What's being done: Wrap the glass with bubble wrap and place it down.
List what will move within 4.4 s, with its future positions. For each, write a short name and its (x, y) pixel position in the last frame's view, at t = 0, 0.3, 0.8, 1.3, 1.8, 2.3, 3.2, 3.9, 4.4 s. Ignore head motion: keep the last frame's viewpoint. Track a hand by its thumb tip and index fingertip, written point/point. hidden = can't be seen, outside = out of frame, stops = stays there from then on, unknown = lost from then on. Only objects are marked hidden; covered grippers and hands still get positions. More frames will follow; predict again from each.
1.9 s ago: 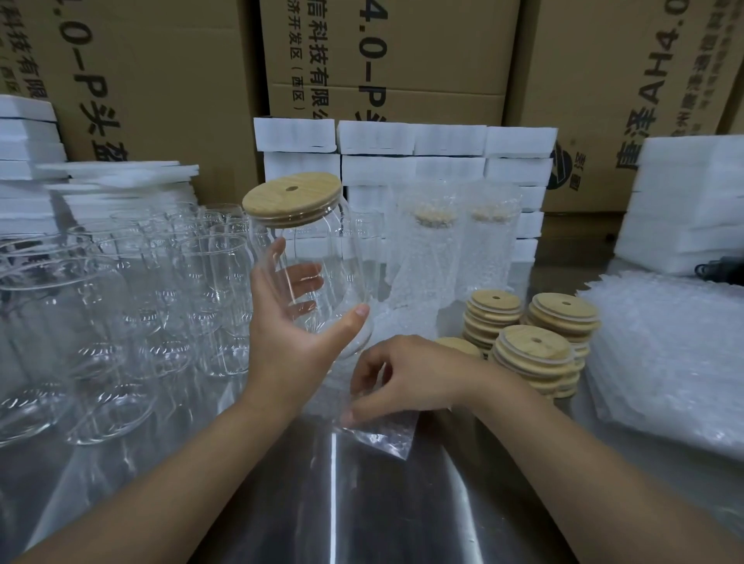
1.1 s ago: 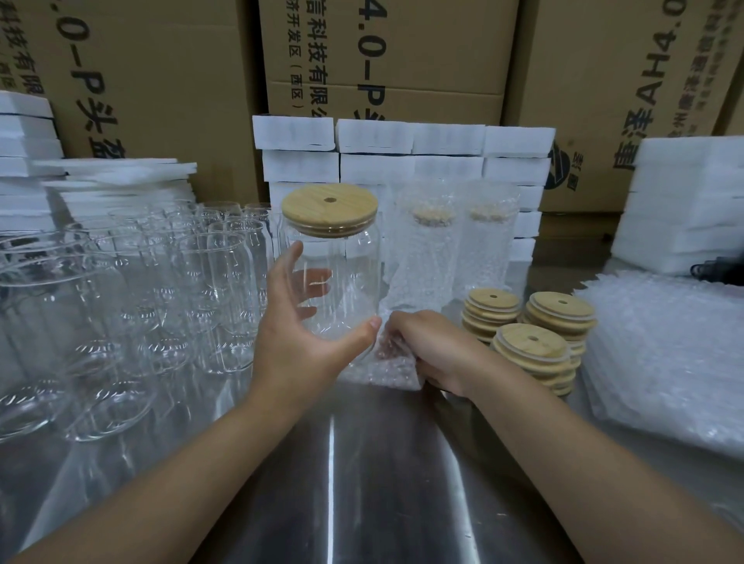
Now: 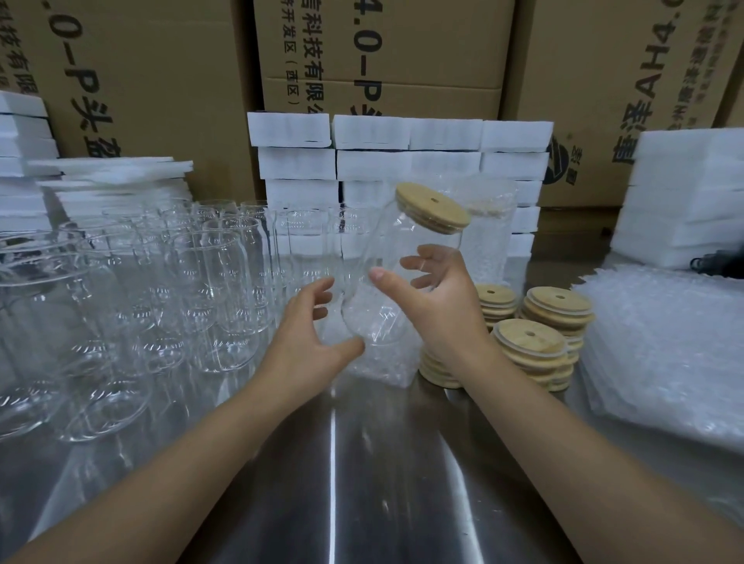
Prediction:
clear glass with bamboo lid: (402, 267) (403, 269) (400, 274) (399, 276) (399, 277) (384, 287) (381, 292) (364, 282) (333, 294)
bubble wrap bag: (381, 355) (381, 355) (369, 356) (364, 359) (364, 358) (367, 368) (366, 344) stops
left hand: (360, 341)/(333, 274) (337, 342)/(326, 287) (338, 365)/(329, 293) (304, 348)/(333, 304) (324, 335)/(336, 302) (343, 306)/(330, 337) (364, 368)/(340, 277) (390, 355)/(315, 238) (371, 318)/(285, 237)
right hand: (369, 271)/(411, 246) (375, 264)/(414, 247) (379, 260)/(408, 251) (387, 258)/(399, 258) (390, 254)/(402, 259) (373, 279)/(377, 258) (352, 293)/(391, 252) (336, 299)/(374, 252) (342, 313)/(340, 251)

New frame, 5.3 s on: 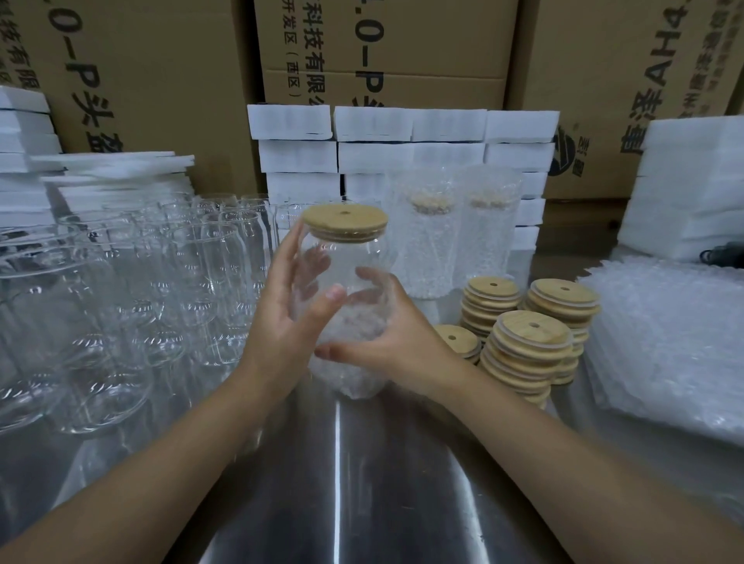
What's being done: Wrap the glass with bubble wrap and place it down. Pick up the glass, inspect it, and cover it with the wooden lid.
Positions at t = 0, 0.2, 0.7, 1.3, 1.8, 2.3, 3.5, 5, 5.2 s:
clear glass with bamboo lid: (345, 293) (374, 260) (358, 290) (322, 296) (364, 276) (368, 288) (450, 182) (478, 255) (478, 255)
bubble wrap bag: (351, 331) (366, 292) (358, 302) (322, 290) (366, 271) (371, 275) (449, 165) (479, 244) (479, 244)
left hand: (345, 288)/(311, 226) (380, 325)/(317, 234) (392, 343)/(351, 261) (350, 288)/(275, 226) (371, 318)/(312, 230) (396, 355)/(327, 247) (397, 374)/(393, 297) (395, 380)/(405, 362) (393, 377)/(401, 362)
right hand: (315, 355)/(350, 268) (335, 313)/(374, 251) (334, 305)/(374, 235) (307, 385)/(328, 259) (331, 317)/(365, 258) (337, 300)/(376, 243) (424, 146)/(490, 89) (337, 230)/(341, 179) (338, 236)/(348, 220)

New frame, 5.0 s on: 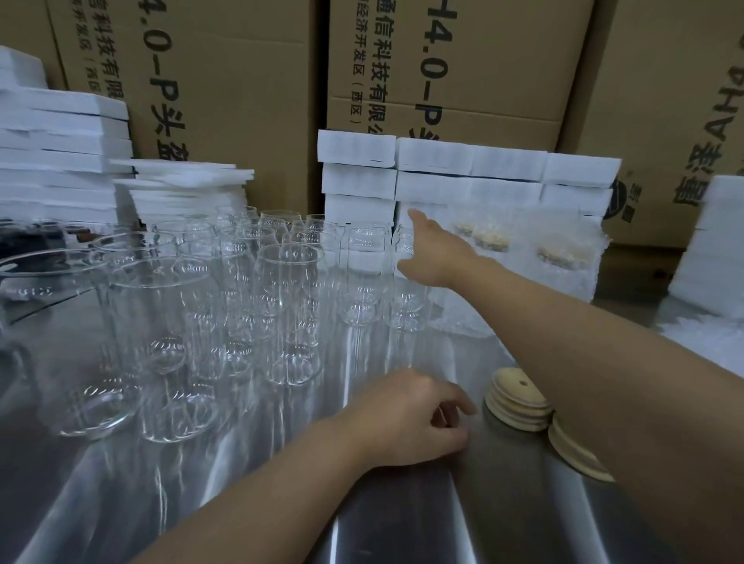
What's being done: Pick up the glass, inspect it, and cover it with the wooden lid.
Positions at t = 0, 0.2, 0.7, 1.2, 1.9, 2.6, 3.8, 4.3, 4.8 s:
clear glass tumbler: (410, 283) (411, 281) (421, 296) (418, 319) (418, 330) (418, 339) (424, 339) (424, 324) (419, 319)
left hand: (471, 424)/(477, 405) (468, 420)/(473, 404) (425, 369)/(360, 284) (427, 381)/(387, 305) (421, 387)/(390, 318) (422, 376)/(381, 307) (439, 388)/(391, 301) (445, 385)/(391, 304) (440, 377)/(385, 290)
right hand: (404, 260)/(411, 210) (405, 265)/(413, 250) (442, 289)/(459, 290) (454, 313)/(452, 302) (395, 355)/(435, 290) (391, 352)/(428, 298) (435, 294)/(443, 302) (480, 291)/(460, 282) (466, 303)/(460, 271)

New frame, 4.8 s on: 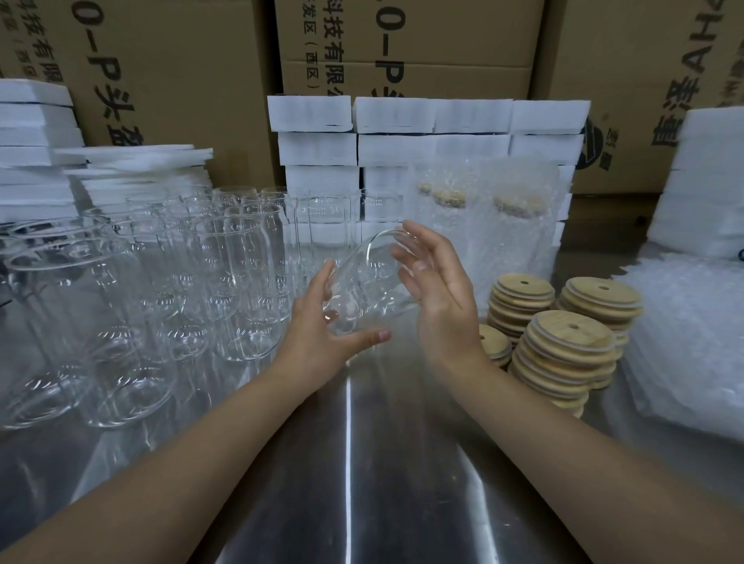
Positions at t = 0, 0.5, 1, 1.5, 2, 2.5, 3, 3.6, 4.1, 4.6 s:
clear glass tumbler: (370, 281) (372, 286) (375, 295) (376, 291) (379, 293) (356, 286) (357, 292) stops
left hand: (393, 338)/(338, 256) (400, 332)/(344, 253) (393, 342)/(347, 256) (404, 345)/(357, 264) (395, 322)/(382, 304) (353, 272)/(378, 291) (321, 265)/(381, 327) (321, 262)/(382, 336) (318, 260)/(375, 332) (316, 260)/(379, 317)
right hand: (412, 260)/(400, 226) (341, 293)/(385, 235) (375, 252)/(387, 255) (419, 250)/(415, 236) (388, 254)/(410, 201) (367, 271)/(379, 237) (368, 268)/(368, 251) (380, 252)/(362, 247) (343, 277)/(364, 244) (323, 315)/(365, 240)

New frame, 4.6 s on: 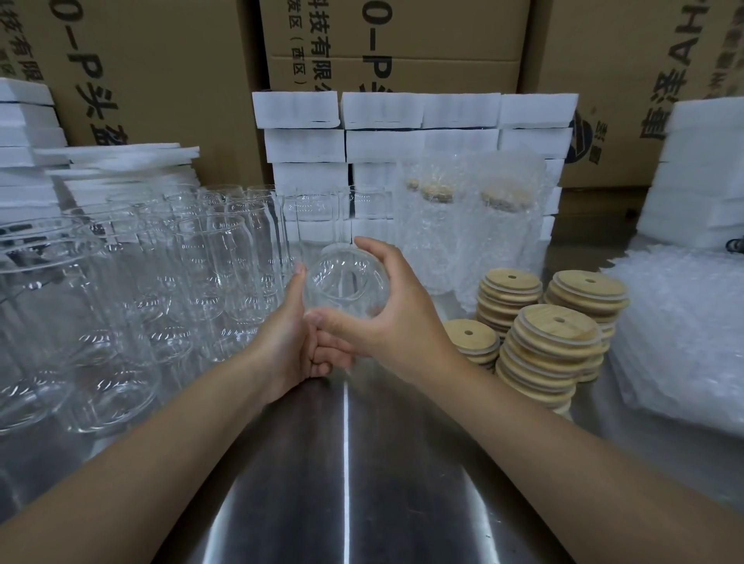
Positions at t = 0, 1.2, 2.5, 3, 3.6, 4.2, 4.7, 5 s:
clear glass tumbler: (346, 286) (357, 285) (362, 269) (386, 250) (400, 261) (396, 266) (386, 254) (389, 251)
left hand: (301, 258)/(365, 315) (315, 271)/(359, 344) (346, 261)/(361, 268) (383, 321)/(362, 278) (384, 323)/(382, 277) (384, 302)/(393, 298) (399, 320)/(361, 276) (359, 288)/(385, 296)
right hand: (305, 313)/(348, 237) (325, 290)/(363, 247) (344, 268)/(385, 240) (366, 250)/(428, 210) (420, 224)/(398, 233) (405, 225)/(398, 245) (371, 246)/(440, 197) (369, 244)/(429, 200)

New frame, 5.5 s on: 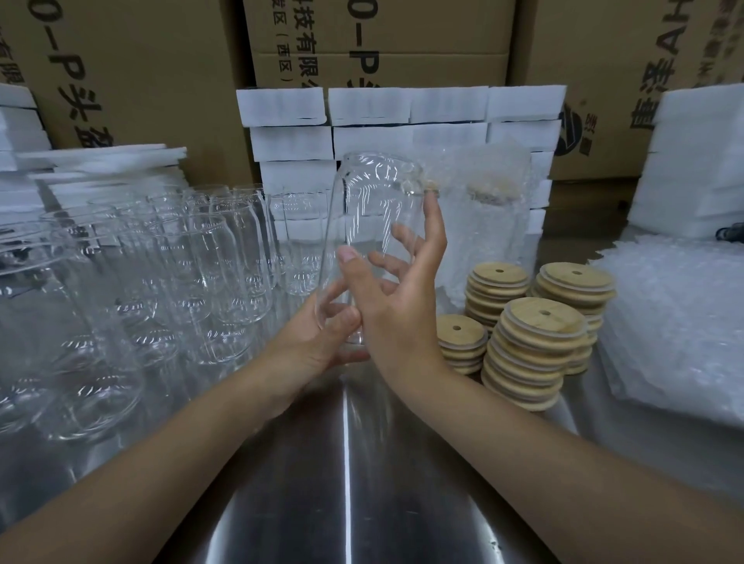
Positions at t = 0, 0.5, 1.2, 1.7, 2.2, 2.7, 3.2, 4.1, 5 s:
clear glass tumbler: (369, 248) (370, 241) (364, 240) (360, 251) (307, 267) (315, 269) (314, 268) (314, 272) (365, 290)
round bamboo lid: (458, 330) (458, 330) (458, 330) (458, 330) (458, 330) (458, 330) (453, 323) (396, 232) (379, 210)
left hand: (368, 322)/(389, 273) (355, 304)/(350, 284) (320, 276)/(376, 296) (322, 272)/(370, 297) (331, 287)/(300, 259) (348, 299)/(303, 251) (347, 299)/(303, 250) (351, 300)/(296, 248) (391, 353)/(348, 251)
right hand: (335, 250)/(418, 188) (341, 245)/(419, 177) (353, 239)/(393, 201) (351, 238)/(392, 218) (380, 312)/(390, 285) (404, 339)/(400, 311) (416, 335)/(415, 310) (388, 222)/(404, 191) (373, 220)/(362, 191)

